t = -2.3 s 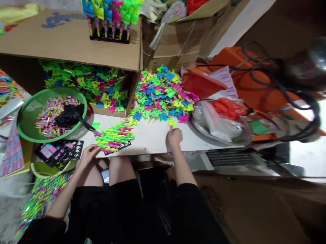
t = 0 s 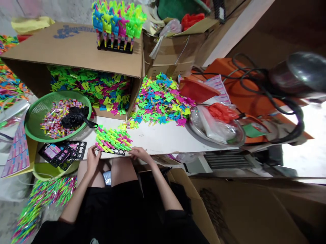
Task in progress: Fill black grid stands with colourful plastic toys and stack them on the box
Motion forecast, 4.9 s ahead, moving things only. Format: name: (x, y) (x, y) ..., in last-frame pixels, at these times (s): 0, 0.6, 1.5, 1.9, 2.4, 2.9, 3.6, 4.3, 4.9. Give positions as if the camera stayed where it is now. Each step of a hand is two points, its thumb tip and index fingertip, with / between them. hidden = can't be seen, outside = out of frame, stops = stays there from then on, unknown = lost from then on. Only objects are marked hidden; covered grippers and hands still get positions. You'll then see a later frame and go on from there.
blue plastic toy: hidden (138, 120) (138, 120) (138, 121) (137, 124) (150, 137) (129, 155) (124, 155) (120, 154)
left hand: (100, 150)/(97, 146) (104, 156)/(100, 153) (109, 154)/(109, 157) (108, 154)/(109, 156) (109, 154)/(108, 155) (113, 162)/(112, 158) (107, 146)/(108, 147) (107, 148)/(110, 149) (107, 148)/(110, 150)
right hand: (129, 151)/(128, 152) (134, 127)/(135, 121) (135, 124)/(136, 123) (136, 126)/(139, 125) (142, 131)/(141, 129) (149, 142)/(152, 141) (121, 155)/(120, 152) (119, 155)/(118, 153) (118, 156)/(116, 153)

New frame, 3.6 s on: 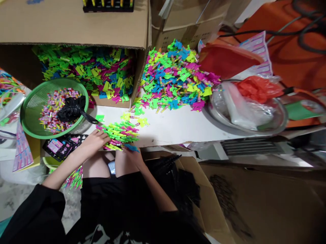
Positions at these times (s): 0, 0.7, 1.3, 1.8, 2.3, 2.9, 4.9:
blue plastic toy: (131, 148) (126, 148) (123, 147) (121, 145) hidden hidden hidden
yellow plastic toy: (143, 122) (143, 122) (143, 122) (143, 122) (143, 122) (146, 124) (127, 144)
left hand: (106, 141)/(108, 142) (107, 143)/(110, 144) (107, 143)/(110, 144) (104, 143)/(110, 141) (95, 152)/(92, 143) (105, 150)/(103, 146) (106, 150)/(103, 146)
right hand: (123, 148)/(123, 145) (122, 148)/(120, 146) (121, 148)/(119, 145) (119, 150)/(118, 146) (147, 130)/(146, 126) (143, 130)/(141, 127) (125, 147)/(125, 146)

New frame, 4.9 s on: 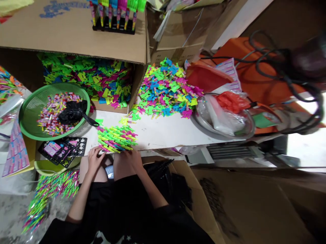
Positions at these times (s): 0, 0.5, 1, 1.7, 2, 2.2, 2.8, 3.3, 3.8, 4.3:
yellow plastic toy: (124, 121) (124, 121) (135, 125) (139, 149) (135, 147) (131, 146) hidden hidden hidden hidden
right hand: (125, 150)/(124, 149) (141, 132)/(138, 130) (141, 130)/(141, 129) (133, 150)/(131, 147) (131, 149)/(129, 146) (131, 149)/(129, 146) (130, 149)/(130, 152) (124, 152)/(124, 152) (126, 150)/(125, 151) (131, 149)/(132, 149)

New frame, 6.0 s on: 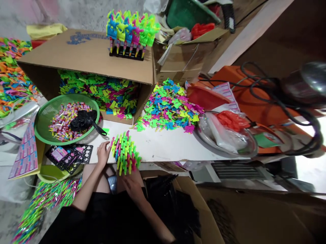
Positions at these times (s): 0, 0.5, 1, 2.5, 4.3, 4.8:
black grid stand filled with toys: (125, 153) (123, 155) hidden (90, 32) stops
pile of colourful plastic toys: (169, 107) (169, 107) (169, 107) (169, 107) (169, 107) (182, 88)
left hand: (109, 147)/(110, 143) (109, 148)/(110, 143) (107, 148)/(110, 146) (103, 159)/(106, 156) unknown

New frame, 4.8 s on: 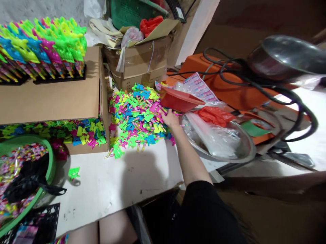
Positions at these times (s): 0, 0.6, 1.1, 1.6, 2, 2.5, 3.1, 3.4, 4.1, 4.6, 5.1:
black grid stand: hidden (98, 216) (90, 207) (91, 201) (92, 204) (83, 220) (91, 222) (92, 218) (94, 216) (87, 227) (91, 222)
pile of colourful plastic toys: (139, 118) (142, 128) (139, 137) (137, 132) (137, 134) (131, 147) stops
pink plastic toy: hidden hidden hidden hidden hidden (126, 188) (110, 192) (84, 196) (81, 201) (79, 203) (76, 201)
right hand: (160, 111)/(166, 112) (141, 134)/(145, 130) (154, 141)/(155, 136) (165, 134)/(167, 129) (152, 148)/(153, 141) (137, 183)/(138, 180) (104, 210)/(109, 205) (72, 213)/(77, 207) (78, 208)/(77, 208) (98, 207)/(98, 204) (127, 207)/(126, 204)

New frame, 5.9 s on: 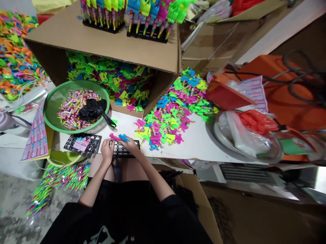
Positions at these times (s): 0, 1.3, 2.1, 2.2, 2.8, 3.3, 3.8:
green plastic toy: hidden (147, 133) (142, 138) (134, 139) (126, 138) (124, 136) (123, 136)
right hand: (119, 140)/(118, 139) (143, 141)/(145, 139) (133, 142)/(133, 145) (126, 141)/(126, 142) (122, 141)/(122, 141) (119, 142)/(119, 140) (149, 133)/(150, 129)

